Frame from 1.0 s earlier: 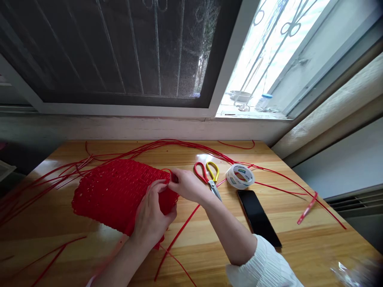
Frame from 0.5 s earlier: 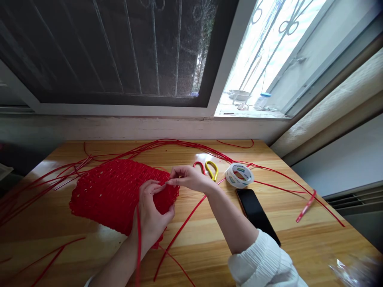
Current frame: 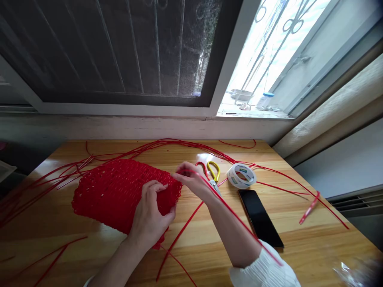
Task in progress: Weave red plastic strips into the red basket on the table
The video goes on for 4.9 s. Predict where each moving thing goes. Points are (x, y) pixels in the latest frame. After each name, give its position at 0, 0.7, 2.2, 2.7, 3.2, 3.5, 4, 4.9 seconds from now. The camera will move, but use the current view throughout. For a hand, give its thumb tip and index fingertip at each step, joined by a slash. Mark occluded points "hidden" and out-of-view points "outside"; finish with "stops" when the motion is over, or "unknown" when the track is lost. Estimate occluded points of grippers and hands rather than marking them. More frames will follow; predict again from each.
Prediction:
red plastic weaving strip: (224, 203) (201, 184) (168, 171) (165, 171) (170, 167) (101, 147) (187, 209) (208, 240)
left hand: (170, 203)/(165, 188) (160, 196)/(165, 187) (166, 186)/(162, 192) (163, 191)/(160, 197) (167, 207)/(163, 188) (169, 207)/(167, 191) (167, 205)/(170, 192) (170, 205)/(178, 194)
right hand: (174, 177)/(180, 177) (171, 199)/(168, 198) (167, 200)/(167, 203) (169, 206)/(171, 209) (162, 195)/(158, 192) (168, 202)/(166, 199) (186, 227)/(186, 229) (246, 210)/(265, 206)

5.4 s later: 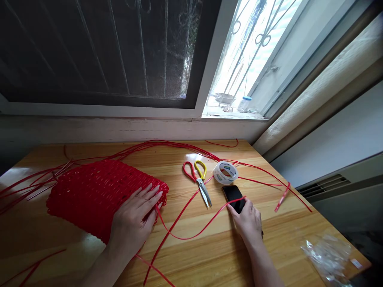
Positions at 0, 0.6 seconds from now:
red plastic weaving strip: (195, 236) (208, 221)
right hand: (230, 201)/(243, 199) (173, 242)/(167, 214)

